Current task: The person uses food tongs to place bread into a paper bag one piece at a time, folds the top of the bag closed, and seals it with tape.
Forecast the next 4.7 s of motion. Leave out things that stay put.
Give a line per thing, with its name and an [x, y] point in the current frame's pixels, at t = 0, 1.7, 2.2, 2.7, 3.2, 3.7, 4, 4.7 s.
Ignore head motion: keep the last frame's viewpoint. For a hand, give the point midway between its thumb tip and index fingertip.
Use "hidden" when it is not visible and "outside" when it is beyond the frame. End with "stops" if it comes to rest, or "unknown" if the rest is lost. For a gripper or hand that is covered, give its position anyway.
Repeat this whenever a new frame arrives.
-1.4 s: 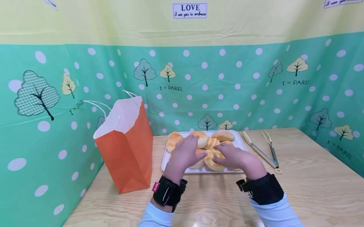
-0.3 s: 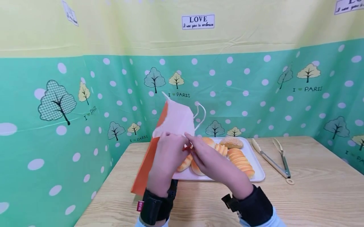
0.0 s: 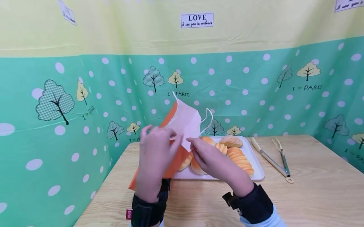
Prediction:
orange paper bag: [173, 139] [163, 141] [164, 142] [165, 142] [164, 143] [165, 143] [166, 144] [167, 145]
metal tongs with cream tips: [275, 160] [268, 156] [268, 156] [250, 151] [245, 155] [247, 150] [253, 129] [195, 118]
wide ridged bread loaf: [240, 161] [240, 161] [240, 161] [240, 161] [240, 161] [241, 159] [237, 127] [178, 104]
left hand: [177, 139] [150, 133] [152, 133] [150, 133] [150, 133] [151, 133] [153, 132] [159, 132]
right hand: [187, 148] [278, 161] [276, 162] [261, 152] [255, 161] [255, 157] [257, 132] [206, 124]

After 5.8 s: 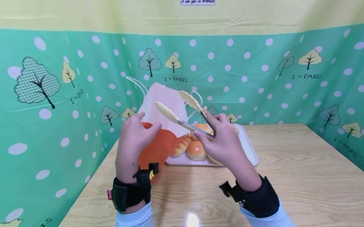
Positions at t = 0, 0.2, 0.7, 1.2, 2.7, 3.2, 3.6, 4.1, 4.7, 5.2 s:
metal tongs with cream tips: [190, 119] [199, 112] [241, 109] [236, 147] [240, 120] [212, 107] [191, 125] [191, 127] [193, 128] [205, 116]
oval checkered bun: [214, 158] [214, 158] [214, 158] [214, 158] [221, 107] [187, 76] [165, 105] [167, 111] hidden hidden
left hand: [148, 118] [144, 118] [144, 118] [146, 118] [148, 118] [148, 119] [149, 118] [148, 118] [145, 118] [138, 115]
right hand: [199, 123] [209, 117] [249, 113] [243, 154] [248, 122] [224, 117] [202, 132] [201, 134] [201, 132] [215, 122]

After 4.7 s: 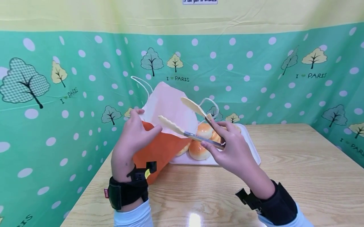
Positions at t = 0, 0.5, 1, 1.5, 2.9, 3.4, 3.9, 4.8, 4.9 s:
orange paper bag: [164, 134] [158, 130] [154, 131] [160, 132] [161, 134] [158, 137] [158, 136] [155, 136] [155, 136]
metal tongs with cream tips: [196, 127] [208, 115] [223, 127] [214, 139] [227, 107] [193, 129] [196, 126] [228, 109] [237, 109]
round glossy bun: [204, 131] [204, 131] [204, 131] [204, 131] [199, 84] [166, 117] hidden hidden hidden
left hand: [147, 117] [141, 115] [138, 114] [144, 115] [151, 117] [147, 118] [145, 118] [142, 119] [142, 119]
right hand: [204, 132] [218, 121] [230, 129] [220, 143] [237, 114] [201, 132] [207, 130] [239, 117] [247, 116]

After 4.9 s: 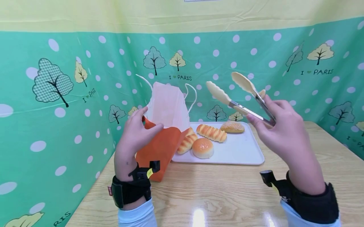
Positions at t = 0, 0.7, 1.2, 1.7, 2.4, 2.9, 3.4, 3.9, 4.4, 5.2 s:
metal tongs with cream tips: [245, 101] [219, 143] [216, 150] [215, 149] [218, 138] [234, 110] [237, 99] [221, 103] [207, 104] [190, 122]
round sesame-topped bun: [202, 148] [202, 148] [202, 148] [202, 147] [204, 134] [217, 96] [218, 78] [202, 89] [187, 88] [174, 112]
right hand: [254, 107] [225, 146] [217, 153] [213, 149] [222, 141] [240, 119] [245, 113] [228, 119] [216, 124] [197, 135]

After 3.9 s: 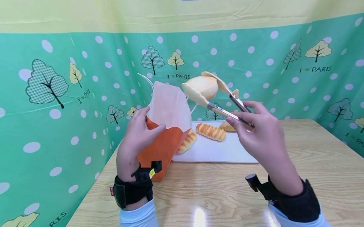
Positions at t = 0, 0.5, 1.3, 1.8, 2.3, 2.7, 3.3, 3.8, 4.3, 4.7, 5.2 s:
metal tongs with cream tips: [221, 102] [207, 104] [190, 122] [191, 119] [223, 97] [235, 112] [234, 135] [232, 139] [227, 140] [229, 137] [231, 122]
round sesame-topped bun: [201, 88] [186, 87] [172, 112] hidden hidden hidden hidden hidden hidden hidden hidden
slim spiral bread roll: [210, 132] [210, 132] [210, 132] [210, 132] [210, 132] [210, 132] [210, 132] [210, 132] [210, 132] [207, 133] [205, 113]
left hand: [153, 115] [153, 115] [149, 115] [147, 115] [145, 115] [145, 114] [146, 115] stops
right hand: [228, 119] [217, 124] [197, 135] [199, 131] [231, 111] [242, 120] [239, 140] [239, 143] [233, 144] [233, 142] [236, 124]

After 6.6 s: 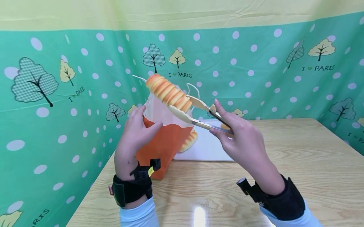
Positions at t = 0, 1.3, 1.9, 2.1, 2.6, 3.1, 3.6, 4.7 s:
orange paper bag: [164, 130] [164, 129] [162, 129] [159, 128] [159, 128] [157, 128] [159, 128] [161, 127]
metal tongs with cream tips: [200, 117] [201, 118] [205, 113] [226, 98] [210, 137] [194, 145] [216, 144] [217, 142]
tapered striped croissant: [189, 141] [189, 141] [189, 141] [189, 141] [189, 141] [186, 139] [195, 139] [207, 139]
left hand: [149, 113] [147, 113] [145, 113] [142, 114] [141, 113] [139, 113] [142, 114] [145, 113]
right hand: [212, 116] [211, 119] [217, 113] [233, 101] [212, 136] [200, 145] [219, 144] [219, 143]

